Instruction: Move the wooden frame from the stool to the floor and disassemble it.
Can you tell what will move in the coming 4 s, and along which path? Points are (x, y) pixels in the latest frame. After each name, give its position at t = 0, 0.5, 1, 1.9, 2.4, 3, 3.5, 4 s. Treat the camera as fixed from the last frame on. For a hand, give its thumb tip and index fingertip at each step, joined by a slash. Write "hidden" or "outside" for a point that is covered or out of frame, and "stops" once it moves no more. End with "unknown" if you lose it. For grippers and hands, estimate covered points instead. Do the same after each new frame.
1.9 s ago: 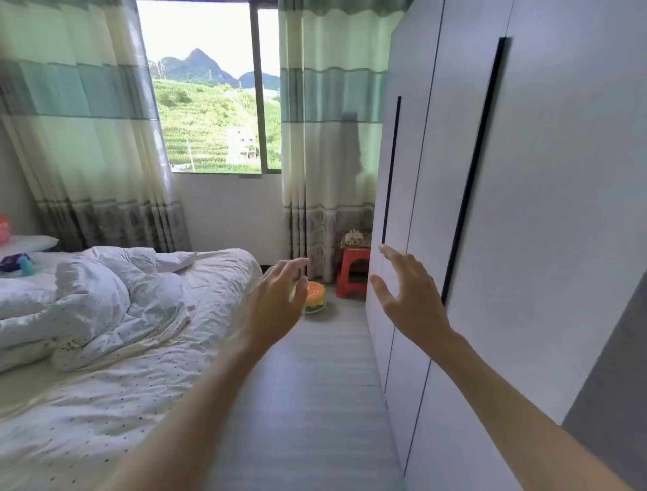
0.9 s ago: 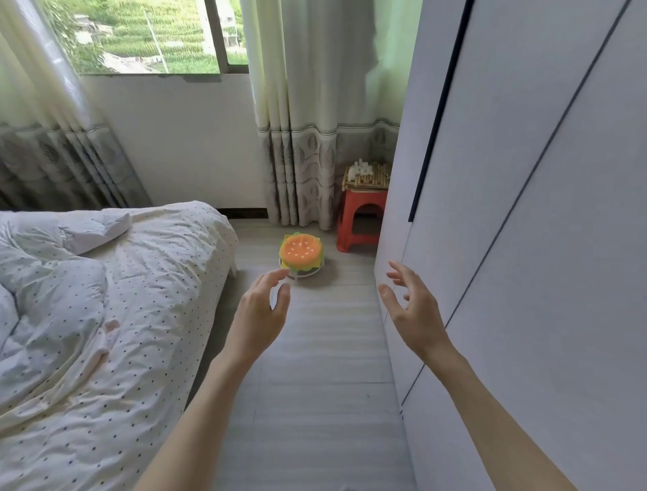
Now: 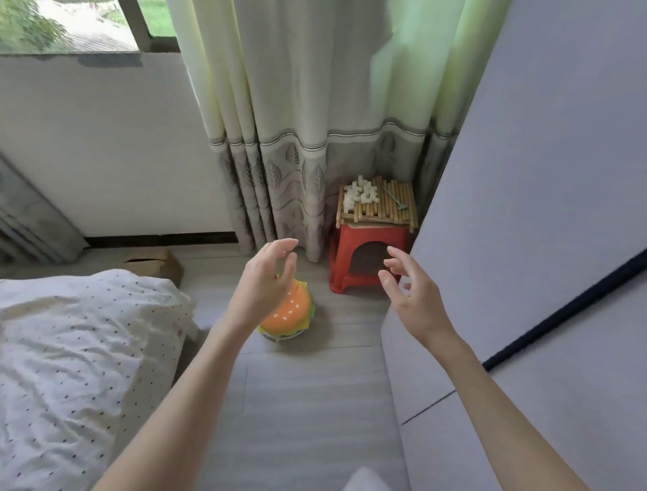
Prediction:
teal toy mallet: (395, 199) (395, 199) (395, 199) (395, 202) (394, 200) (391, 205) (385, 195) (371, 204)
white plastic connectors: (360, 194) (360, 194) (360, 194) (357, 195) (357, 195) (354, 200) (346, 187) (336, 187)
bundle of wooden sticks: (384, 203) (384, 203) (384, 203) (380, 203) (380, 203) (376, 208) (371, 199) (359, 208)
slatted wooden panel: (377, 207) (377, 207) (377, 207) (375, 206) (374, 206) (370, 212) (363, 203) (349, 210)
stack of slatted wooden panels: hidden hidden hidden (375, 208) (375, 208) (370, 215) (363, 205) (349, 213)
left hand: (291, 255)/(296, 242) (318, 168)/(322, 165) (338, 147)/(342, 147) (340, 188)/(342, 197) (338, 189)/(345, 192) (337, 191)/(342, 197) (330, 177)/(334, 183) (324, 173)/(327, 181)
right hand: (380, 270)/(385, 246) (373, 167)/(375, 157) (382, 144)/(386, 140) (409, 193)/(409, 202) (413, 195)/(406, 202) (413, 198)/(405, 208) (414, 197)/(401, 201) (402, 213)/(390, 220)

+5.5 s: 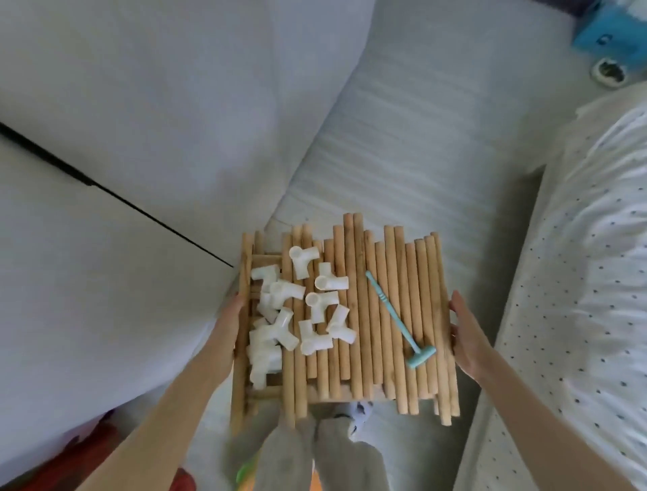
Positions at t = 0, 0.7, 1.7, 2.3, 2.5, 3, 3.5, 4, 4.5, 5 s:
teal toy mallet: (399, 322) (379, 326) (374, 316) stops
white plastic connectors: (293, 312) (334, 307) (338, 306) (337, 298) (337, 294) (336, 294) (298, 298) (268, 274) (274, 265) (332, 292)
slatted wooden panel: (345, 324) (354, 319) (356, 313) stops
stack of slatted wooden panels: (347, 328) (355, 321) (357, 315) stops
left hand: (248, 288)/(265, 296) (318, 291)/(323, 300) (324, 313)/(318, 299) (329, 326)/(333, 299) (329, 321)/(337, 300) (329, 314)/(334, 304) (296, 293)/(291, 284) (257, 268)/(259, 265) (288, 280)/(284, 269) (329, 306)/(330, 274)
right hand: (451, 291)/(428, 307) (407, 315)/(400, 322) (381, 321)/(391, 312) (335, 320)/(343, 291) (335, 307)/(342, 288) (341, 306)/(342, 299) (298, 291)/(300, 291) (276, 265)/(272, 265) (320, 265)/(316, 264) (329, 304)/(331, 275)

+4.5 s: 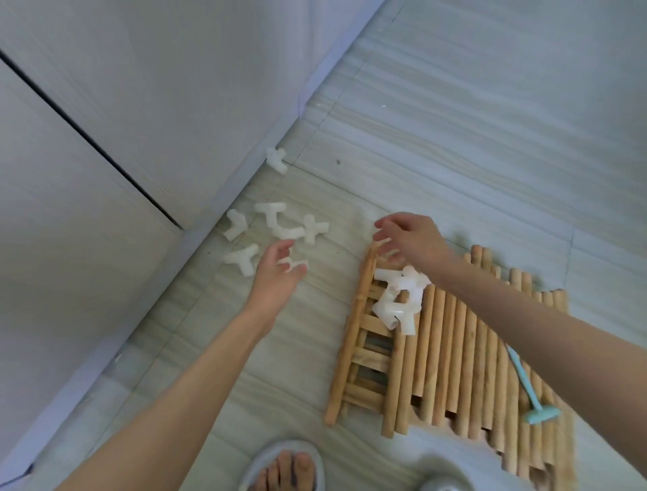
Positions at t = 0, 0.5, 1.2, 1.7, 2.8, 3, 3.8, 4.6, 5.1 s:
teal toy mallet: (528, 385) (528, 385) (528, 385) (528, 385) (511, 343) (424, 308) (264, 258) (292, 250) (292, 250)
white plastic connectors: (273, 225) (401, 298) (395, 282) (280, 238) (303, 211) stops
bundle of wooden sticks: (473, 349) (473, 349) (473, 349) (473, 349) (473, 349) (473, 349) (473, 349) (456, 344) (462, 346)
left hand: (305, 262)/(296, 237) (392, 331)/(396, 259) (385, 292)/(379, 251) (282, 261)/(283, 237) (379, 305)/(381, 280) (407, 298)/(404, 281) (240, 246)/(237, 241) (400, 319)/(396, 281) (420, 331)/(410, 291)
right hand: (386, 224)/(373, 225) (399, 326)/(398, 259) (393, 280)/(389, 257) (279, 235)/(289, 223) (497, 330)/(500, 334) (416, 314)/(409, 306) (375, 305)/(380, 272) (520, 353)/(547, 339) (525, 346)/(547, 330)

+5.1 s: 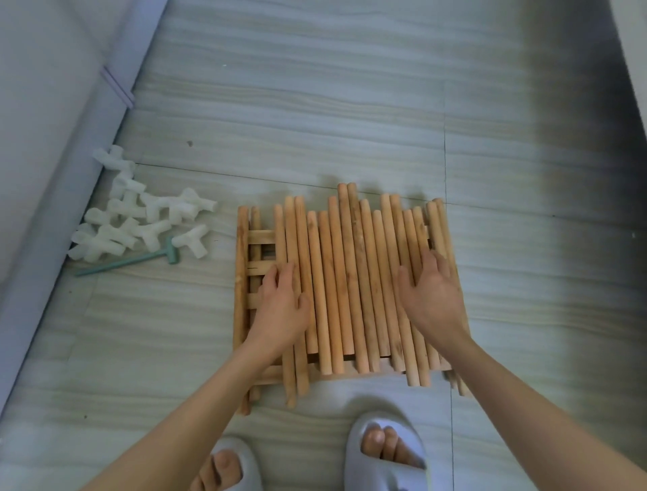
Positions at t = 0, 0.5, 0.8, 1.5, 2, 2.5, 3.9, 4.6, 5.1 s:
bundle of wooden sticks: (352, 289) (346, 286) (330, 288) (315, 294) (182, 244) (0, 266) outside (47, 369) (32, 355)
left hand: (304, 290)/(288, 254) (292, 285)/(273, 252) (303, 269)/(282, 253) (323, 264)/(316, 263) (202, 230)/(205, 209) (79, 310)/(82, 270) (4, 194)/outside (100, 255)/(93, 245) (77, 242)/(67, 227)
right hand: (403, 267)/(423, 243) (396, 266)/(424, 249) (363, 263)/(391, 257) (322, 259)/(321, 268) (202, 204)/(204, 212) (65, 291)/(72, 241) (14, 271)/(43, 260) (100, 305)/(102, 306) (87, 278)/(99, 276)

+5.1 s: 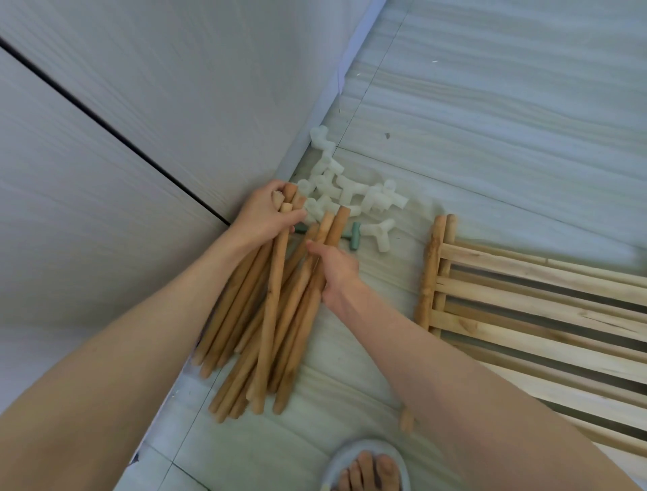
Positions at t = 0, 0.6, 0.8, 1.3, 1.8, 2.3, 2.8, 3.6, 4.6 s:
bundle of wooden sticks: (273, 306) (280, 311) (286, 319) (281, 320) (336, 254) (388, 227) (403, 216) (417, 286) (313, 343)
left hand: (306, 212)/(297, 196) (306, 215)/(300, 200) (311, 212)/(306, 197) (318, 201)/(317, 189) (348, 146)/(338, 127) (426, 155)/(401, 139) (406, 134)/(438, 126) (344, 301)/(335, 265) (263, 330)/(252, 300)
right hand: (300, 246)/(304, 246) (344, 240)/(334, 248) (369, 253)/(358, 263) (372, 259)/(356, 274) (391, 162)/(378, 180) (407, 209)/(395, 190) (373, 250)/(387, 219) (406, 266)/(415, 254) (338, 323)/(344, 314)

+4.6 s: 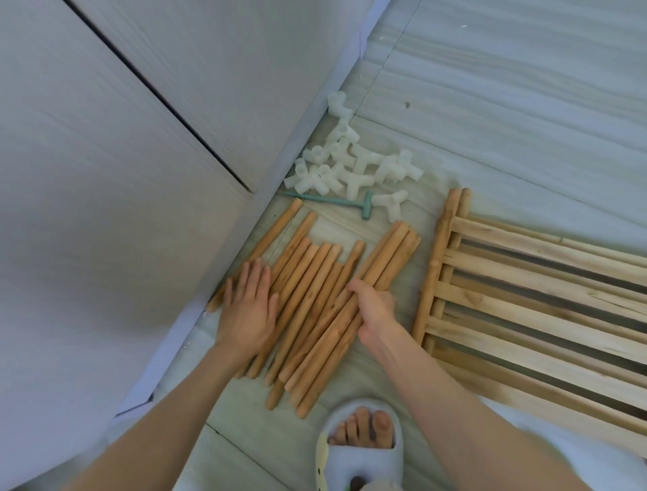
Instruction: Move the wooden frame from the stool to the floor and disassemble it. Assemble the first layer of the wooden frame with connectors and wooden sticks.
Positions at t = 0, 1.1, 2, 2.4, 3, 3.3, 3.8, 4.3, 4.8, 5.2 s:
bundle of wooden sticks: (318, 309) (293, 302) (284, 299) (276, 283) stops
slatted wooden panel: (546, 322) (546, 322) (546, 322) (557, 326) (600, 237) (624, 205) (637, 212) (619, 279) outside outside
stack of slatted wooden panels: (552, 314) (552, 314) (552, 314) (566, 320) (610, 243) (628, 216) stops
left hand: (272, 291)/(262, 262) (296, 298)/(306, 272) (349, 314)/(347, 279) (455, 383)/(459, 313) (482, 276)/(507, 225) (495, 261)/(507, 212) (509, 185)/(485, 187) (479, 253)/(475, 237) (525, 323)/(515, 312) (629, 302)/(628, 264)
right hand: (345, 288)/(351, 281) (339, 303)/(337, 291) (396, 287)/(386, 301) (525, 418)/(527, 338) (567, 308)/(588, 254) (580, 282)/(593, 247) (608, 272)/(608, 254) (591, 358)/(601, 349) outside outside

